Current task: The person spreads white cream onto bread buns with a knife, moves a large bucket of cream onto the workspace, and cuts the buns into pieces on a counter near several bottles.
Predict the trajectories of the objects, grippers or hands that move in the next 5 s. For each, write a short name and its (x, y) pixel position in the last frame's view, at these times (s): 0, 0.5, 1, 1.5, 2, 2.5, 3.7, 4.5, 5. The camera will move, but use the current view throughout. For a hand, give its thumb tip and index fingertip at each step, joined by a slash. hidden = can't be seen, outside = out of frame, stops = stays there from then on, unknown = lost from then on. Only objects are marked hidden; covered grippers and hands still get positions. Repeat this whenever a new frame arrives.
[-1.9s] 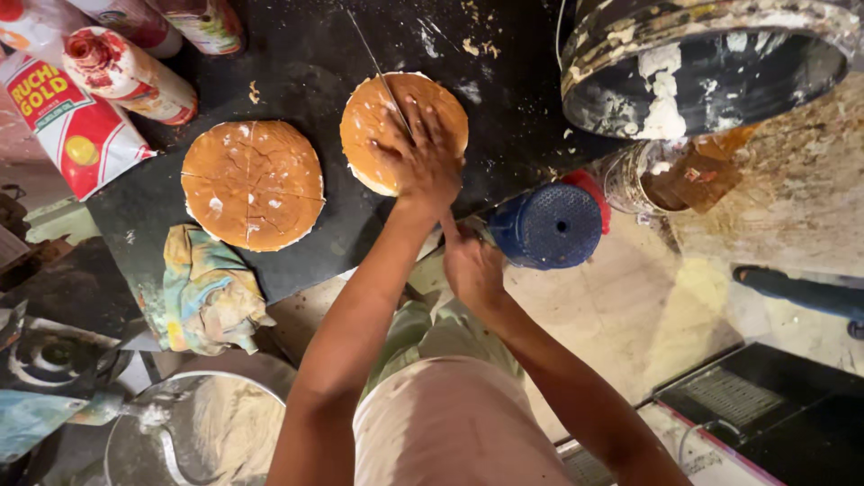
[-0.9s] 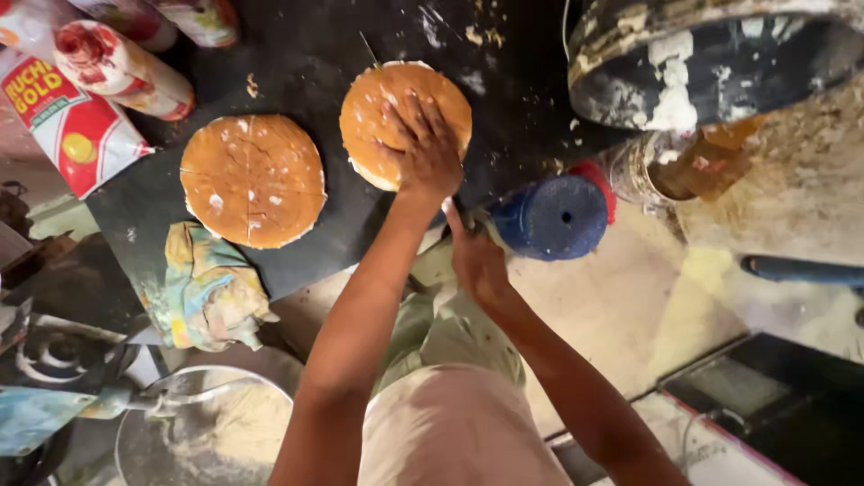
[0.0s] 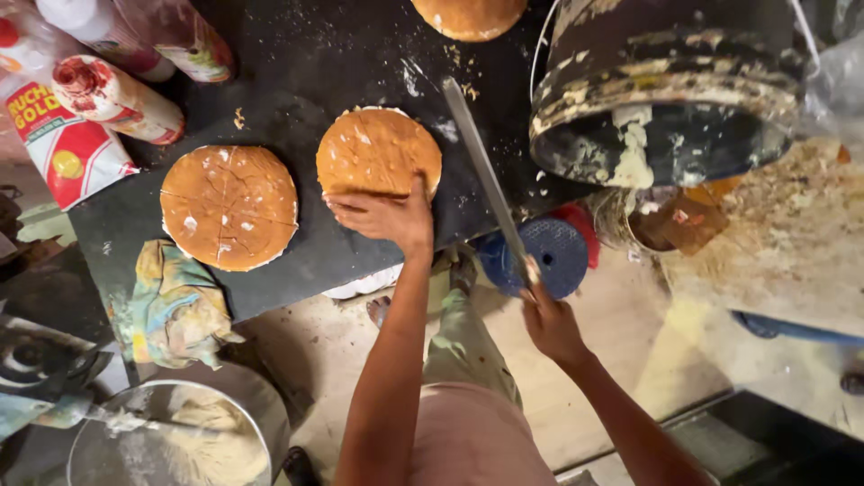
long knife with wooden handle: (508, 227) (434, 190) (419, 189) (421, 190) (414, 191) (416, 192) (530, 274) (544, 273) (457, 198)
round cream-filled bun: (379, 162) (387, 151) (386, 149) (387, 147) (385, 150) (378, 143) (310, 70) (313, 85) (313, 85)
round cream-filled bun: (468, 8) (468, 8) (468, 8) (468, 8) (468, 8) (468, 8) (468, 8) (449, 76) (440, 164)
left hand: (417, 170)/(325, 193) (382, 189)/(309, 108) (386, 169)/(359, 128) (384, 157)/(361, 125) (419, 154)/(390, 117) (428, 154)/(397, 113) (410, 73)/(377, 40) (433, 93)/(412, 86) (408, 219)/(403, 224)
right hand: (527, 302)/(528, 278) (477, 257)/(467, 219) (460, 266)/(446, 218) (468, 272)/(450, 226) (452, 252)/(434, 208) (461, 260)/(444, 225) (549, 338)/(556, 304) (552, 348)/(566, 311) (468, 283)/(475, 234)

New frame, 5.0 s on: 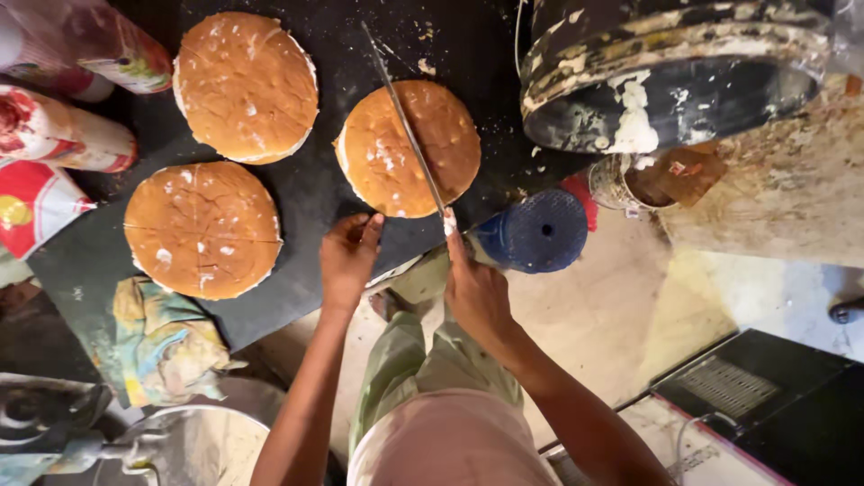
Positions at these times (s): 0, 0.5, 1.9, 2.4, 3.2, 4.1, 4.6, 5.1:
long knife with wooden handle: (432, 184) (434, 195) (537, 318) (457, 112) (443, 165) (453, 194) (443, 186) (560, 342)
round cream-filled bun: (408, 149) (414, 149) (416, 140) (396, 139) (416, 124) (416, 126) (414, 115) (428, 116)
left hand: (383, 214)/(379, 218) (460, 173)/(455, 120) (436, 164)/(408, 131) (377, 152)/(327, 133) (416, 151)/(383, 109) (458, 161)/(446, 104) (456, 157)/(444, 106) (462, 137)/(454, 113)
right hand: (456, 272)/(456, 220) (450, 266)/(447, 228) (550, 368)/(553, 339) (463, 165)/(462, 150) (469, 252)/(468, 203) (470, 262)/(467, 222) (462, 243)/(455, 200) (568, 387)/(561, 374)

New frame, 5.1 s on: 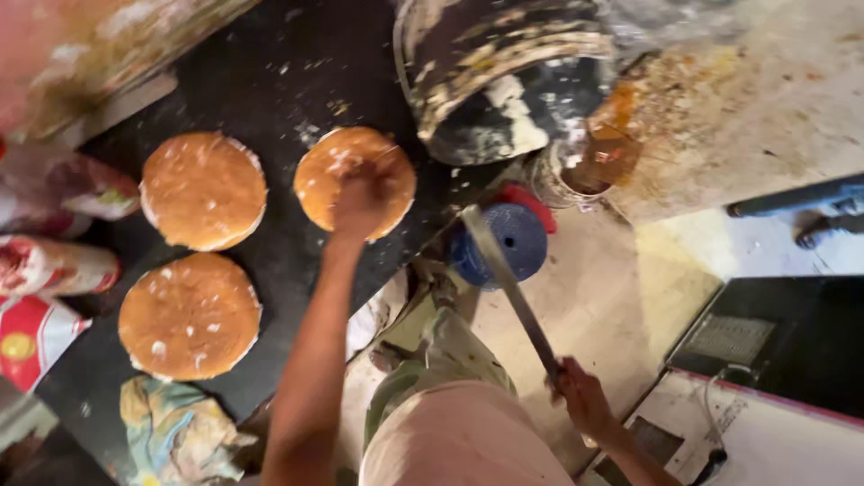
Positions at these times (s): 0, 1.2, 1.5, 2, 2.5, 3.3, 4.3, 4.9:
long knife with wooden handle: (535, 335) (546, 261) (512, 252) (542, 244) (524, 268) (484, 263) (464, 206) (525, 211)
quarter wedge of bun: hidden (314, 237) (318, 232) (330, 221) (337, 228) (313, 224) (352, 195) (337, 182)
left hand: (389, 190)/(377, 174) (277, 224)/(297, 213) (271, 226)/(298, 208) (301, 219)/(313, 206) (300, 218)/(326, 203) (275, 214)/(298, 193) (309, 175)/(332, 160) (290, 163)/(321, 148)
right hand: (555, 373)/(547, 363) (536, 254)/(533, 242) (510, 265)/(506, 247) (548, 263)/(544, 257) (526, 284)/(518, 285) (498, 282)/(490, 272) (484, 238)/(468, 213) (535, 243)/(531, 233)

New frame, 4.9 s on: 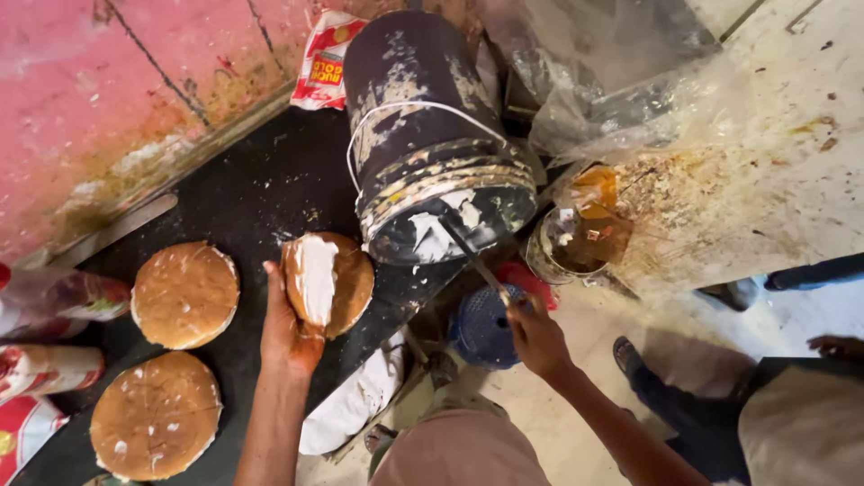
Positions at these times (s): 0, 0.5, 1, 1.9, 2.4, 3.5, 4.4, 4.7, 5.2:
long knife with wooden handle: (499, 290) (478, 313) (405, 333) (382, 329) (408, 369) (473, 320) (418, 341) (428, 375) (383, 377)
quarter wedge of bun: (311, 279) (321, 290) (318, 331) (273, 369) (267, 339) (292, 304) (320, 312) (282, 332) (256, 340)
left hand: (268, 267)/(298, 251) (279, 285)/(309, 269) (278, 326)/(307, 307) (230, 366)/(258, 331) (229, 339)/(257, 310) (255, 298)/(283, 281) (279, 309)/(307, 293) (236, 328)/(268, 304) (203, 340)/(238, 312)
right hand: (510, 321)/(506, 311) (487, 329)/(485, 333) (426, 353)/(415, 344) (411, 344)/(390, 337) (440, 374)/(416, 367) (489, 339)/(481, 335) (434, 367)/(429, 359) (446, 393)/(438, 386) (410, 389)/(390, 382)

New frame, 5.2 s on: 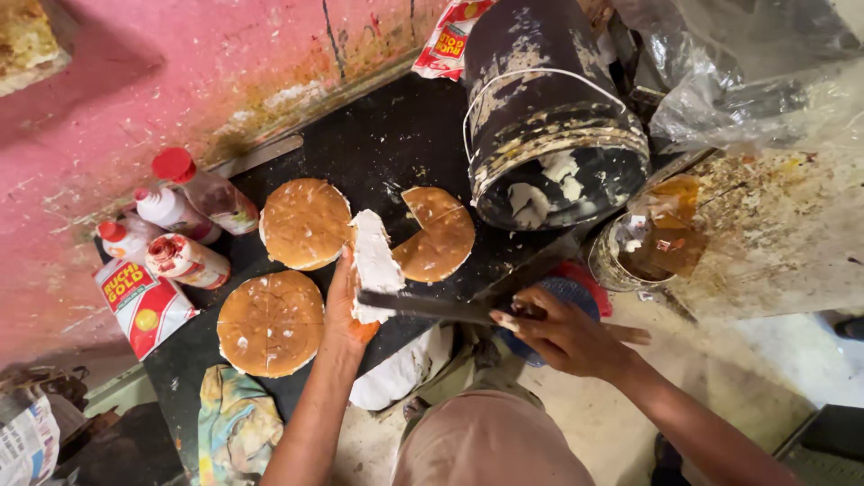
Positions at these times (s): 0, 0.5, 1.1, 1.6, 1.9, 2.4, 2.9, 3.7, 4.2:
long knife with wooden handle: (494, 316) (495, 277) (528, 301) (606, 337) (598, 289) (550, 291) (551, 287) (483, 346) (448, 312)
quarter wedge of bun: (374, 266) (385, 272) (353, 198) (343, 137) (329, 141) stops
quarter wedge of bun: hidden hidden hidden hidden hidden (403, 265) (389, 271) (357, 306) (342, 290)
left hand: (345, 248)/(370, 234) (358, 255)/(379, 248) (328, 176)/(347, 171) (333, 132)/(315, 134) (385, 225)/(354, 210) (414, 265)/(402, 269) (370, 275)/(382, 262) (324, 312)/(346, 296) (309, 296)/(328, 281)
right hand: (519, 332)/(500, 321) (516, 305)/(501, 290) (546, 325)/(540, 319) (617, 367)/(617, 363) (604, 315)/(601, 308) (556, 310)/(553, 301) (549, 288)/(542, 284) (498, 362)/(484, 348) (478, 325)/(449, 310)

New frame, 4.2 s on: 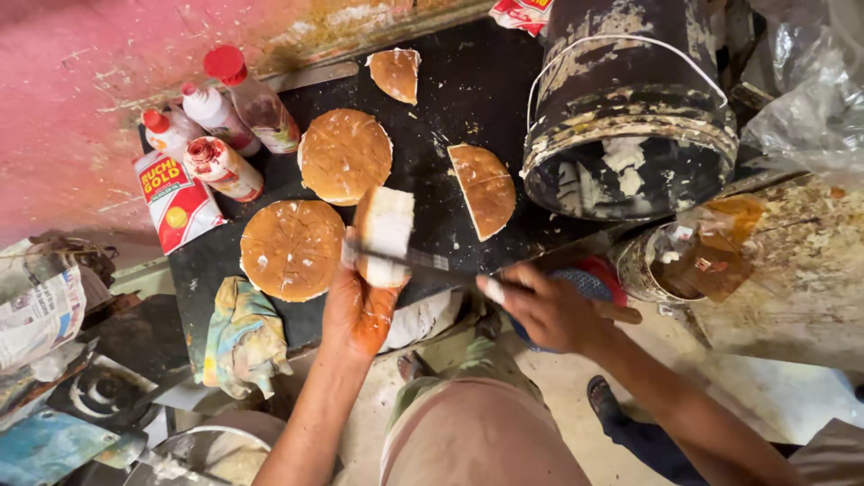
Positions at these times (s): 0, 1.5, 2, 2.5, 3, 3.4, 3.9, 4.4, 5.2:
long knife with wooden handle: (483, 282) (590, 306) (497, 303) (550, 322) (553, 292) (546, 315) (581, 310) (644, 364) (583, 311)
quarter wedge of bun: (383, 236) (439, 245) (427, 280) (410, 285) (424, 285) (428, 265) (434, 193) (475, 89) (475, 89)
left hand: (350, 235)/(371, 224) (398, 233)/(424, 224) (402, 253)/(431, 249) (387, 256)/(415, 248) (404, 256)/(424, 248) (405, 235)/(426, 229) (408, 167)/(430, 167) (445, 122)/(404, 117) (504, 256)/(484, 237)
right hand: (510, 302)/(485, 281) (596, 333)/(594, 331) (516, 336)/(505, 315) (563, 354)/(547, 333) (578, 319)/(551, 297) (563, 341)/(543, 316) (597, 335)/(589, 323) (644, 391)/(639, 378) (577, 326)/(578, 314)

